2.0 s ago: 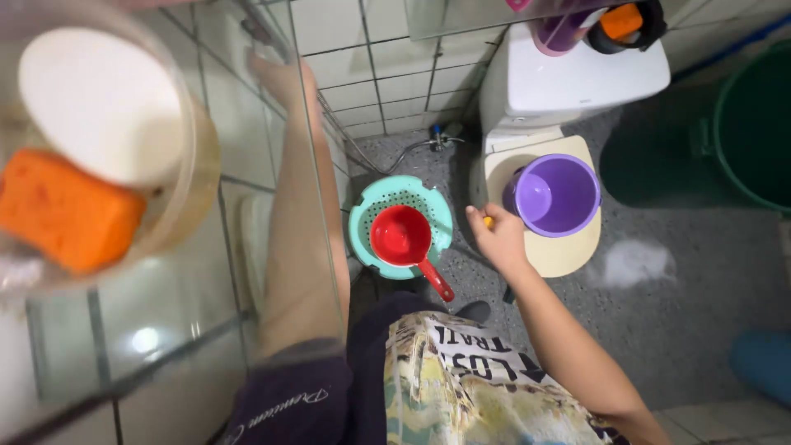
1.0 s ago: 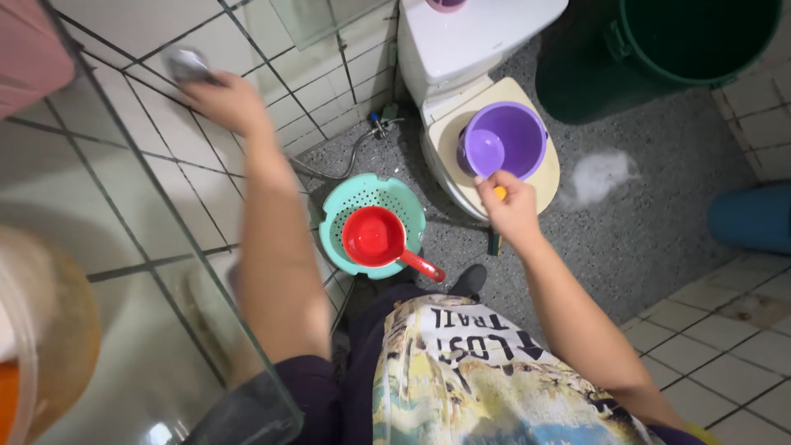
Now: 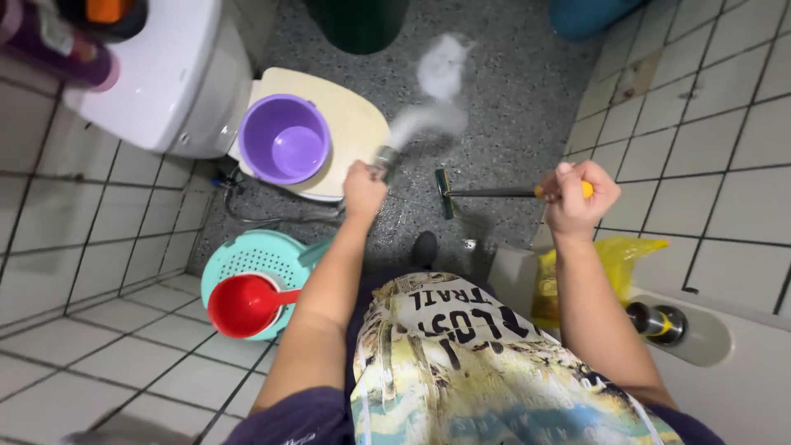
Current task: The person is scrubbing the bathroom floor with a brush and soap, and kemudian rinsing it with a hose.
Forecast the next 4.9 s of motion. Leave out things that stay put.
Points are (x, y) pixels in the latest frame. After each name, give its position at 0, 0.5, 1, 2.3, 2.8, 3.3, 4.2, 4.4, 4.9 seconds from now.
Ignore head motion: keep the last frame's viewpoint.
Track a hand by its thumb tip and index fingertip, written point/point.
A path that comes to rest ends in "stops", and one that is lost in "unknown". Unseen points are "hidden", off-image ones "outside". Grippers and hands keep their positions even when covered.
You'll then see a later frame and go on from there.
long-handled floor brush with yellow grip: (507, 192) (521, 175) (501, 178) (494, 178) stops
chrome bidet sprayer with hose: (381, 164) (380, 167) (362, 166) (370, 183) (369, 183) (371, 180) (370, 180) (368, 182) (363, 182)
left hand: (375, 178)/(371, 175) (373, 180)/(368, 173) (358, 182)/(355, 173) (360, 197)/(359, 187) (361, 196)/(359, 186) (361, 194)/(359, 187) (361, 194)/(359, 185) (359, 195)/(357, 187) (352, 197)/(346, 187)
right hand: (566, 166)/(567, 190) (578, 137)/(580, 163) (562, 138)/(564, 163) (560, 126)/(560, 150) (554, 123)/(557, 149) (552, 123)/(555, 150) (550, 125)/(554, 149) (549, 125)/(553, 151) (549, 130)/(552, 156)

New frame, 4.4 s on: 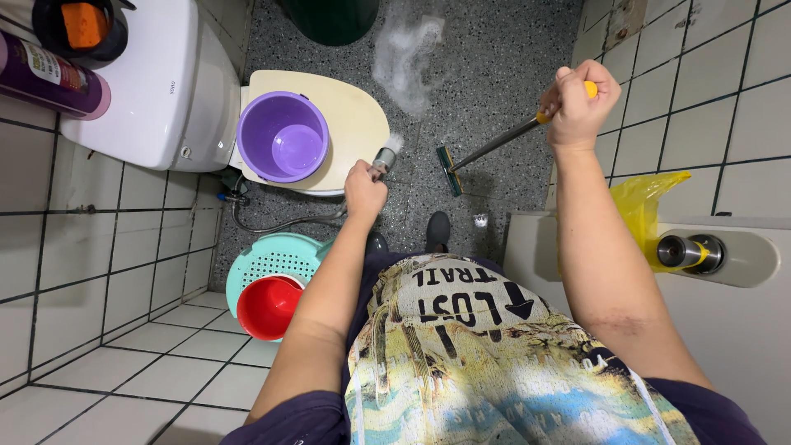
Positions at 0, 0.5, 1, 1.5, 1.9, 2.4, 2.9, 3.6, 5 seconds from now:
long-handled floor brush with yellow grip: (510, 135) (510, 138) (515, 143) (515, 143) (513, 143) (514, 143) (511, 143) (513, 143) (489, 135)
chrome bidet sprayer with hose: (381, 164) (375, 166) (375, 171) (367, 136) (380, 117) (376, 118) (382, 125) (402, 153) (399, 160)
left hand: (374, 179)/(370, 172) (366, 182)/(360, 174) (366, 186)/(359, 175) (363, 157)/(356, 153) (376, 127)/(366, 120) (375, 126)/(366, 123) (378, 132)/(369, 129) (392, 166)/(389, 156) (389, 170)/(387, 162)
right hand: (565, 68)/(573, 95) (566, 73)/(573, 100) (580, 77)/(585, 105) (580, 79)/(587, 106) (572, 81)/(579, 106) (576, 82)/(582, 107) (575, 84)/(580, 109) (578, 86)/(584, 112) (576, 124)/(578, 144)

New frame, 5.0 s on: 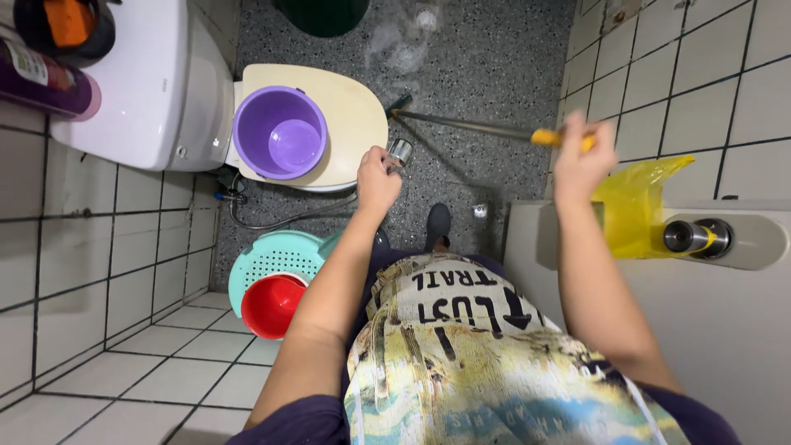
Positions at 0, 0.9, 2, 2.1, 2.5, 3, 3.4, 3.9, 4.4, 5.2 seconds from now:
long-handled floor brush with yellow grip: (488, 129) (475, 125) (481, 124) (470, 101) (469, 122) (458, 126) (430, 101) (438, 129) (459, 140) (471, 127)
chrome bidet sprayer with hose: (397, 156) (406, 154) (408, 136) (407, 133) (393, 134) (388, 131) (386, 131) (336, 116) (357, 102) (396, 129)
left hand: (388, 167)/(385, 158) (399, 164)/(396, 152) (400, 147)/(397, 135) (402, 144)/(396, 133) (392, 137)/(387, 130) (385, 139)/(380, 132) (384, 144)/(379, 132) (342, 135)/(337, 126) (352, 119)/(347, 117) (387, 144)/(383, 136)
right hand: (576, 115)/(579, 135) (518, 170)/(519, 171) (526, 169)/(526, 173) (512, 148)/(512, 152) (516, 157)/(519, 159) (503, 163)/(504, 167) (468, 148)/(470, 152) (483, 168)/(486, 170) (507, 180)/(510, 177) (516, 177)/(520, 177)

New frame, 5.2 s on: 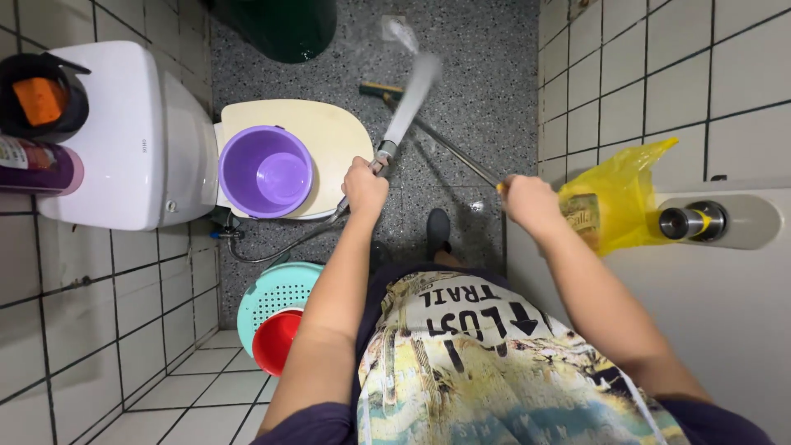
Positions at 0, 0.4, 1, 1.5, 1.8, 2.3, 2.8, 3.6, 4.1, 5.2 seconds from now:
long-handled floor brush with yellow grip: (454, 148) (503, 162) (504, 131) (507, 129) (516, 144) (530, 174) (502, 186) (470, 195) (466, 192) (454, 174)
chrome bidet sprayer with hose: (381, 159) (399, 163) (381, 160) (386, 161) (394, 172) (400, 175) (405, 182) (387, 181) (388, 187) (374, 179)
left hand: (374, 176)/(369, 168) (389, 177)/(384, 171) (378, 180)/(378, 171) (379, 178)/(377, 171) (383, 186)/(381, 176) (389, 192)/(385, 181) (396, 198)/(393, 185) (379, 200)/(382, 192) (379, 206)/(382, 197) (372, 195)/(370, 186)
right hand: (504, 192)/(509, 191) (549, 202)/(555, 204) (547, 180)/(549, 183) (550, 175)/(550, 176) (563, 188)/(568, 188) (585, 240)/(592, 222) (547, 243)/(544, 236) (522, 249)/(523, 249) (519, 247)/(517, 248) (510, 217)/(510, 216)

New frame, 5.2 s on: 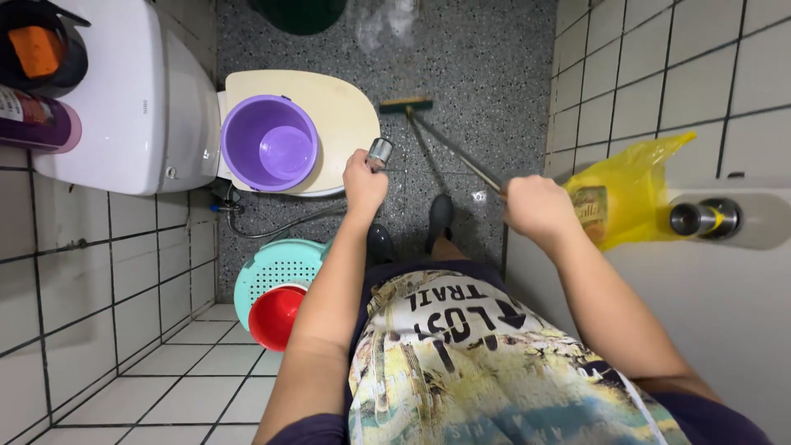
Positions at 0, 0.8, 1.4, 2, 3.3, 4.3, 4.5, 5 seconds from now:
long-handled floor brush with yellow grip: (460, 153) (410, 90) (456, 78) (486, 78) (507, 69) (434, 81) (425, 83) (410, 81)
chrome bidet sprayer with hose: (377, 156) (371, 139) (406, 131) (418, 126) (413, 127) (393, 135) (387, 138) (376, 150)
left hand: (375, 172)/(373, 163) (370, 154)/(366, 146) (396, 143)/(392, 132) (413, 133)/(408, 131) (410, 133)/(406, 129) (388, 142)/(384, 138) (382, 148)/(379, 142) (373, 156)/(370, 153)
right hand: (514, 200)/(514, 199) (460, 153)/(458, 150) (505, 144)/(504, 135) (531, 139)/(532, 138) (545, 129)/(546, 129) (482, 147)/(481, 146) (468, 143)/(469, 143) (461, 144)/(453, 138)

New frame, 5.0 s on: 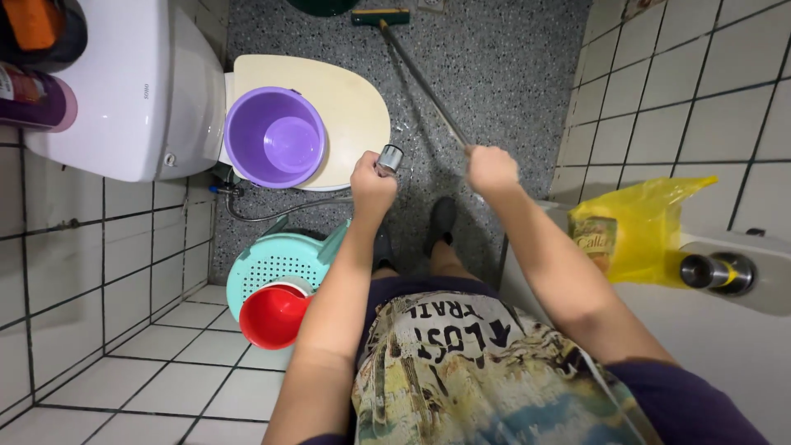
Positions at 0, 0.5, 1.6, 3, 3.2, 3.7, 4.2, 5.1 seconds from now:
long-handled floor brush with yellow grip: (430, 91) (469, 170) (534, 210) (479, 196) (467, 167) (474, 133) (517, 95) (713, 102)
chrome bidet sprayer with hose: (387, 161) (415, 170) (453, 213) (386, 206) (380, 194) (368, 182) (395, 173) (433, 143)
left hand: (383, 167)/(380, 164) (407, 177)/(405, 171) (445, 214)/(442, 209) (379, 216)/(377, 209) (372, 210)/(372, 202) (364, 205)/(350, 193) (387, 186)/(377, 179) (426, 145)/(425, 141)
right hand: (475, 163)/(468, 156) (513, 243)/(507, 236) (554, 282)/(556, 282) (531, 214)/(535, 205) (519, 156)/(533, 145) (540, 114)/(557, 108) (583, 59)/(609, 25) outside

